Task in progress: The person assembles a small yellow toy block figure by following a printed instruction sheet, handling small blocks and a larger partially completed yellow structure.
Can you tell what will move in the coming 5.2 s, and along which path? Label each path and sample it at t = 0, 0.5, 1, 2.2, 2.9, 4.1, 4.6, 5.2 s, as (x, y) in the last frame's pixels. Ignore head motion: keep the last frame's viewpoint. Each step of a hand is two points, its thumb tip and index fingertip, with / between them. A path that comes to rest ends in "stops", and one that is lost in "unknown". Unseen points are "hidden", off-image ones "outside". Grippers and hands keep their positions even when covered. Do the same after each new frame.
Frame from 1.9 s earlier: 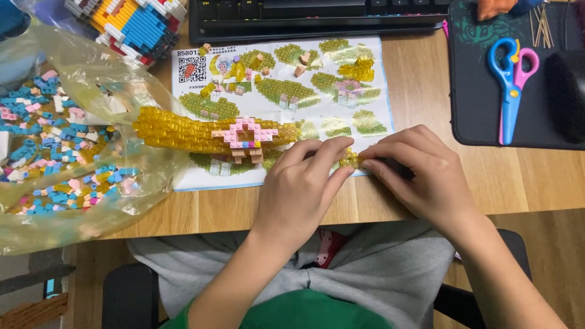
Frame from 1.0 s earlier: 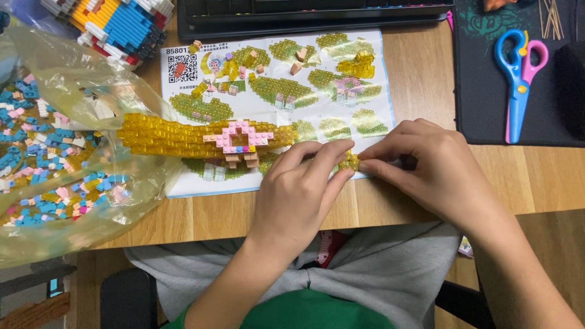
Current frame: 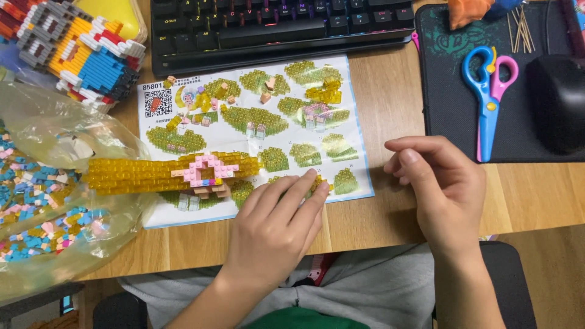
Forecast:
small yellow block cluster: (319, 184) (304, 154) hidden (310, 239) (301, 225) (197, 199) (211, 199) (220, 173)
yellow crescent block structure with pink figure: (172, 173) (172, 173) (172, 173) (172, 173) (172, 173) (237, 195) (245, 198) (216, 236)
left hand: (319, 196)/(325, 189) (312, 198)/(317, 180) (312, 177)/(323, 158) (300, 247)/(303, 258) (128, 241)/(60, 237) (222, 219)/(176, 179) (223, 223)/(199, 183) (194, 214)/(202, 157)
right hand: (407, 150)/(391, 148) (338, 179)/(338, 158) (360, 163)/(358, 153) (325, 250)/(331, 244) (311, 237)/(311, 210) (214, 213)/(199, 180) (233, 209)/(222, 178) (237, 171)/(233, 159)

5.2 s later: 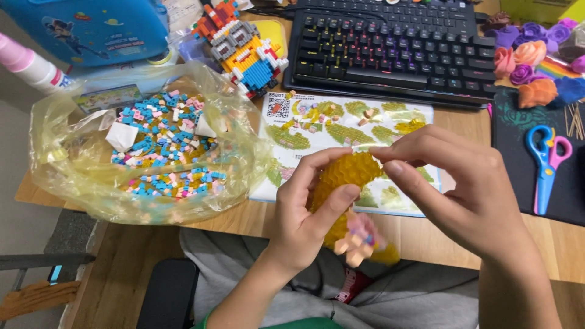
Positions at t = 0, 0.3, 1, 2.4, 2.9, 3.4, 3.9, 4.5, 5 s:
small yellow block cluster: (367, 165) (379, 187) hidden hidden hidden hidden hidden hidden hidden
yellow crescent block structure with pink figure: (342, 212) (350, 240) (369, 254) (359, 257) (355, 253) (356, 256) (356, 258) (359, 261) (345, 212)
left hand: (351, 187)/(349, 153) (355, 197)/(361, 174) (376, 217)/(374, 201) (377, 216)/(379, 207) (373, 207)/(371, 205) (371, 212)/(370, 206) (374, 214)/(377, 210) (371, 221)/(376, 215) (323, 149)/(346, 152)
right hand: (388, 165)/(376, 159) (395, 184)/(380, 168) (405, 204)/(398, 188) (413, 214)/(356, 169) (401, 213)/(344, 173) (413, 211)/(353, 167) (398, 210)/(349, 170) (409, 234)/(349, 171) (425, 168)/(358, 145)

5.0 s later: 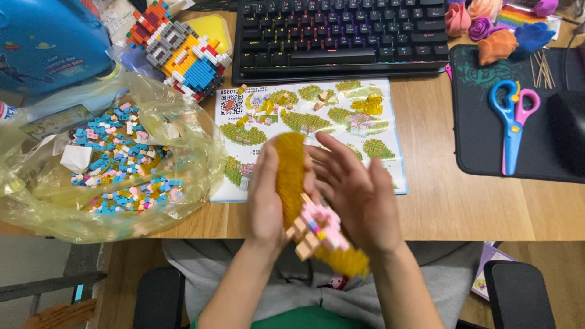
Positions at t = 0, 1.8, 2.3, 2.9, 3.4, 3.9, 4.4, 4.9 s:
yellow crescent block structure with pink figure: (304, 210) (534, 155) stops
printed instruction sheet: (308, 138) (308, 138) (308, 138) (349, 212) (328, 265) (334, 276) (350, 173) (303, 218)
right hand: (375, 155)/(315, 137) (352, 158)/(353, 154) (267, 193)/(243, 176) (256, 174)/(226, 142) (244, 168)/(219, 141) (259, 87)/(237, 117) outside (441, 173)/(422, 131)

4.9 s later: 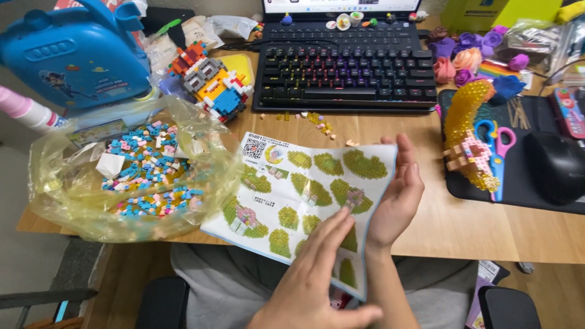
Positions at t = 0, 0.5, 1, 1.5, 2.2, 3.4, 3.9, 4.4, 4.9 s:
printed instruction sheet: (306, 201) (253, 142) (266, 190) (336, 235) (338, 237) (318, 222) stops
bunch of loose yellow and pink mini blocks: (315, 120) (315, 120) (315, 120) (315, 120) (315, 120) (297, 136) (297, 145) (284, 144) (278, 147)
left hand: (378, 312)/(351, 220) (218, 218)/(201, 182) (184, 233)/(165, 204) (322, 262)/(327, 221) (330, 254)/(333, 223) (309, 179)/(291, 142) (281, 164)/(286, 129) (258, 159)/(268, 118) (308, 249)/(311, 217)
right hand: (415, 167)/(400, 138) (376, 184)/(360, 151) (354, 215)/(388, 166) (407, 259)/(413, 223) (360, 165)/(378, 128) (310, 149)/(312, 128) (297, 157)/(295, 132) (288, 159)/(288, 130) (275, 158)/(276, 136)

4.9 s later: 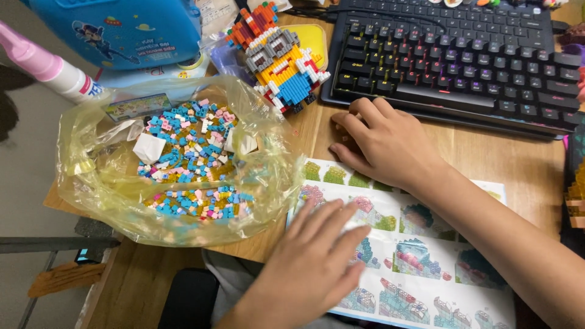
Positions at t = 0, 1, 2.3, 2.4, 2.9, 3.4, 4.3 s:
bunch of loose yellow and pink mini blocks: (343, 137) hidden (363, 184) (374, 183) (379, 188) (375, 191) (377, 192)
left hand: (364, 266)/(370, 227) (386, 287)/(387, 251) (385, 284)/(380, 238) (385, 283)/(383, 234) (386, 282)/(383, 236) (385, 280)/(383, 234) (372, 236)/(364, 159)
right hand: (332, 146)/(336, 119) (327, 140)/(342, 132) (353, 194)/(370, 188) (376, 165)/(394, 147) (397, 165)/(383, 144) (421, 168)/(393, 164) (415, 198)/(403, 170)

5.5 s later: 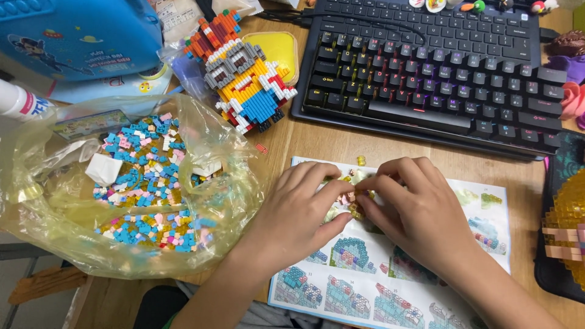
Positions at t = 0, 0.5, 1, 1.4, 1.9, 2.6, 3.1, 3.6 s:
left hand: (348, 215)/(349, 191) (342, 211)/(338, 205) (286, 183)/(299, 158) (284, 182)/(294, 153) (331, 209)/(354, 190) (355, 227)/(349, 215) (341, 195)/(344, 179) (338, 198)/(341, 185)
right hand: (360, 197)/(362, 188) (359, 228)/(363, 213) (357, 225)/(357, 215) (355, 223)/(353, 211) (367, 214)/(365, 202) (375, 196)/(373, 157) (360, 188)/(364, 182) (354, 197)/(352, 187)

